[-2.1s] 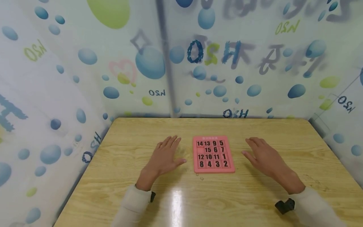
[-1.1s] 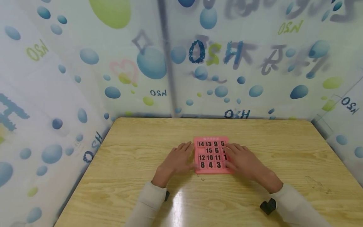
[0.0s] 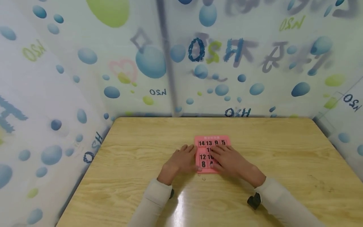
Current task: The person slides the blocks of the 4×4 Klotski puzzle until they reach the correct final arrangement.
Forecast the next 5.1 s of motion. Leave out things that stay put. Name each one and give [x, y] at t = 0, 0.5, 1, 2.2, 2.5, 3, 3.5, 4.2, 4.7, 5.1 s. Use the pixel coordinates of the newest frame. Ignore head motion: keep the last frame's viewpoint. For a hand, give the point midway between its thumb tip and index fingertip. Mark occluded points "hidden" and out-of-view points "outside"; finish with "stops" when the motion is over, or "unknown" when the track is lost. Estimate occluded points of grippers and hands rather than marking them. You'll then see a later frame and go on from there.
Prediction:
pink number 15 tile: [210, 150] [208, 150] [205, 150] [202, 150] stops
pink number 6 tile: hidden hidden hidden hidden hidden [217, 149] [215, 150] [210, 150] stops
right hand: [207, 159] [204, 159] [201, 159] [209, 155] [214, 155] [213, 157] [212, 158] [206, 158] [206, 157] [215, 155]

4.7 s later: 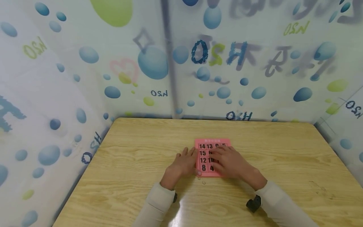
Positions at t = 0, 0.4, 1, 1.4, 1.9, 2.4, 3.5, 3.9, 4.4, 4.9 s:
pink number 7 tile: hidden hidden [225, 153] [222, 153] [219, 153] stops
right hand: [207, 160] [217, 158] [223, 159] [220, 160] [215, 161] [216, 160] [222, 166] [222, 162] stops

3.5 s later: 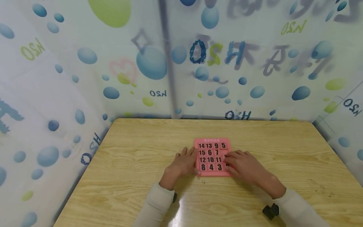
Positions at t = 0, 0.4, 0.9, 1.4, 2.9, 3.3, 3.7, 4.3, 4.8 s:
pink number 2 tile: [227, 167] [227, 167] [227, 167] [227, 167] [227, 167] [227, 167] [227, 166] [227, 164] [226, 160]
right hand: [221, 165] [221, 162] [221, 160] [221, 159] [222, 164] [223, 167] [224, 173] [224, 172] [224, 167]

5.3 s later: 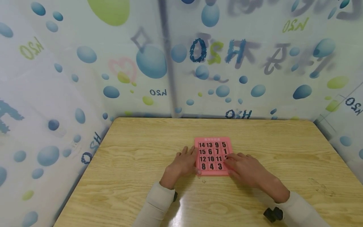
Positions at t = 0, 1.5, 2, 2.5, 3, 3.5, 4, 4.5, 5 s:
pink number 3 tile: [220, 166] [224, 166] [226, 166] [228, 166] [228, 166] hidden hidden hidden hidden
right hand: [223, 167] [220, 174] [223, 174] [225, 174] [225, 175] [220, 173] [214, 174] [208, 174] [209, 175]

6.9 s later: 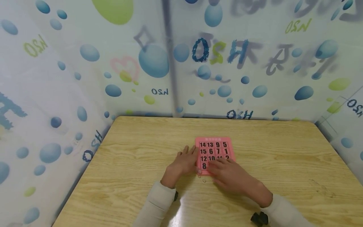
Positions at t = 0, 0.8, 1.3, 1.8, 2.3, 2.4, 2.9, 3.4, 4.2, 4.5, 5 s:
pink number 8 tile: [204, 166] [206, 166] [208, 166] [211, 166] [212, 166] [212, 166] [212, 167] hidden hidden hidden hidden
right hand: [207, 174] [202, 176] [205, 176] [208, 176] [209, 176] [210, 176] [210, 171] [202, 166] [201, 169] [201, 171] [202, 173]

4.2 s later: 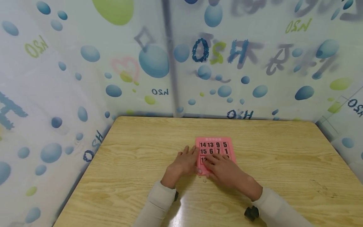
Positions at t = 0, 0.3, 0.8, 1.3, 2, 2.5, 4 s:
right hand: [201, 169] [202, 171] [202, 173] [202, 175] [202, 167] [201, 159] [199, 164]

